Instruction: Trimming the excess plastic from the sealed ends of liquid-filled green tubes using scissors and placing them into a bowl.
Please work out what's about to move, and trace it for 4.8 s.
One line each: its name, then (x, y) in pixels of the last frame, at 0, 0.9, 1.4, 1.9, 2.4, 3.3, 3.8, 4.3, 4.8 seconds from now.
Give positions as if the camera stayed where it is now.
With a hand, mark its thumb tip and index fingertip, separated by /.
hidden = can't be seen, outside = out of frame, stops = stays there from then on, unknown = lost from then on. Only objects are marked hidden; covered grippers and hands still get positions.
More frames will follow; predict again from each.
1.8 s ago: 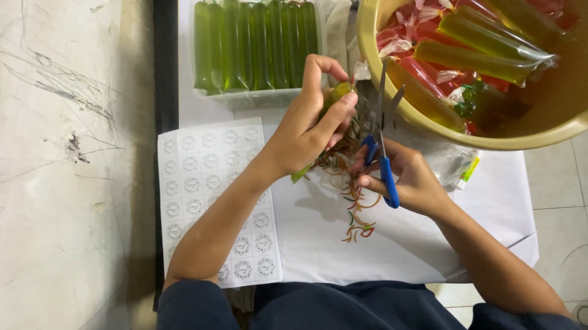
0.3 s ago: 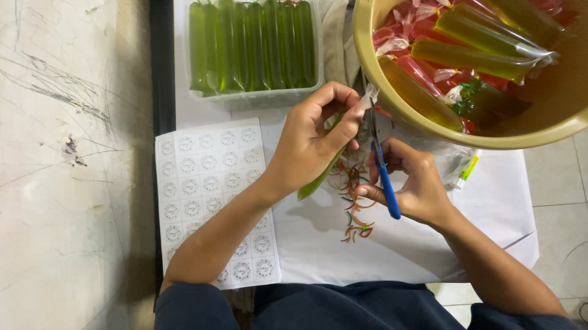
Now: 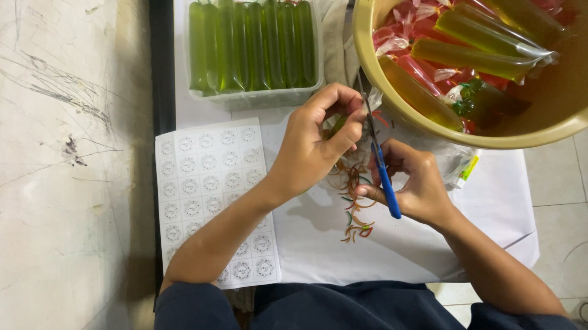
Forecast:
blue-handled scissors: (378, 151) (377, 150) (378, 149) (378, 149) (378, 153) (472, 121) (568, 125) (562, 94) (555, 98)
green liquid tube with red tie: (336, 130) (333, 130) (333, 130) (333, 131) (337, 154) (361, 123) (526, 35) (532, 41) (532, 37)
green liquid tube with orange tie: (227, 44) (227, 44) (227, 44) (227, 44) (227, 44) (227, 44) (227, 44) (226, 41) (251, 37)
left hand: (361, 120)/(361, 115) (361, 120)/(357, 118) (359, 120)/(356, 120) (359, 121)/(357, 119) (361, 119)/(355, 121) (322, 80)/(331, 73) (256, 46)/(242, 31) (249, 65)/(230, 36) (240, 77)/(261, 44)
right hand: (354, 192)/(377, 175) (354, 193)/(387, 179) (356, 193)/(391, 179) (355, 193)/(392, 179) (355, 200)/(376, 175) (399, 172)/(409, 148) (543, 83)/(554, 76) (540, 74)/(555, 81) (516, 82)/(552, 57)

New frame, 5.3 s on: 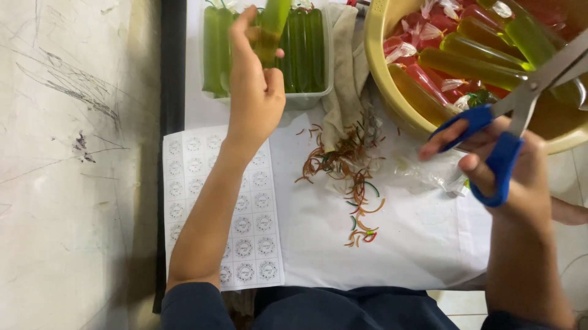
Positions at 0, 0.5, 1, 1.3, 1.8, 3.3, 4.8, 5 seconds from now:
blue-handled scissors: (516, 108) (401, 142) (375, 156) (378, 156) (383, 157) (384, 155) (390, 155) (390, 155)
green liquid tube with orange tie: (272, 27) (321, 122) (339, 139) (342, 146) (345, 133) (342, 152) stops
left hand: (267, 73)/(257, 12) (334, 89)/(352, 90) (355, 99)/(357, 100) (367, 108)/(366, 110) (368, 115)/(365, 118) (372, 128)/(369, 120) (373, 133)/(368, 120) (372, 133)/(368, 120)
right hand: (462, 165)/(465, 138) (389, 201)/(373, 181) (363, 203)/(358, 182) (362, 201)/(362, 186) (360, 193)/(370, 176) (359, 193)/(379, 178) (360, 189)/(401, 175) (360, 190)/(402, 176)

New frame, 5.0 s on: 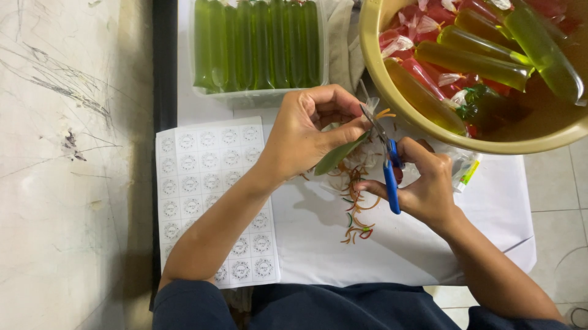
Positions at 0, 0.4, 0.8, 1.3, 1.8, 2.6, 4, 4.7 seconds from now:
blue-handled scissors: (387, 152) (387, 151) (387, 150) (408, 136) (414, 135) (571, 94) (381, 139) (364, 165)
green liquid tube with orange tie: (340, 150) (340, 150) (341, 151) (357, 157) (356, 132) (530, 49) (522, 60) (522, 60)
green liquid tube with green tie: (216, 46) (216, 46) (216, 46) (216, 46) (216, 46) hidden (333, 161) (321, 165)
left hand: (368, 131)/(364, 117) (368, 130)/(363, 118) (368, 130)/(363, 119) (376, 135)/(363, 127) (348, 95)/(340, 88) (248, 51)/(224, 22) (330, 141)/(354, 137) (321, 134)/(326, 127)
right hand: (357, 188)/(399, 173) (356, 188)/(401, 174) (356, 188)/(398, 173) (368, 189)/(365, 144) (363, 187)/(378, 166) (542, 77)/(563, 74) (363, 188)/(353, 166) (353, 201)/(355, 186)

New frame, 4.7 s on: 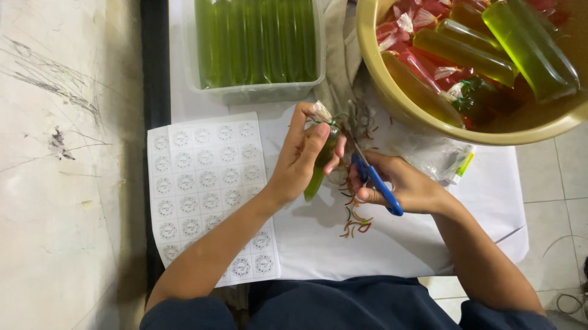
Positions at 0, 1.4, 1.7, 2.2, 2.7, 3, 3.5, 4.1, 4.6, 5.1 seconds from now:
blue-handled scissors: (363, 160) (360, 157) (360, 156) (361, 155) (365, 155) (368, 152) (376, 147) (368, 155) (364, 164) (361, 166)
green liquid tube with green tie: (321, 160) (316, 167) (315, 167) (315, 167) (319, 160) (326, 159) (346, 170) (343, 181) (333, 168) (336, 168)
left hand: (320, 130)/(325, 122) (325, 129)/(327, 123) (324, 129)/(327, 124) (324, 129)/(325, 123) (303, 123)/(330, 119) (320, 131)/(334, 121) (334, 139)/(338, 124) (330, 145)/(331, 137) (332, 142)/(327, 135) (333, 142)/(327, 134)
right hand: (352, 196)/(353, 182) (352, 191)/(369, 176) (351, 191)/(373, 177) (353, 191)/(376, 176) (352, 191)/(369, 176) (348, 187)/(360, 166) (345, 190)/(355, 169) (337, 201)/(347, 178) (345, 201)/(353, 165) (352, 209)/(372, 173)

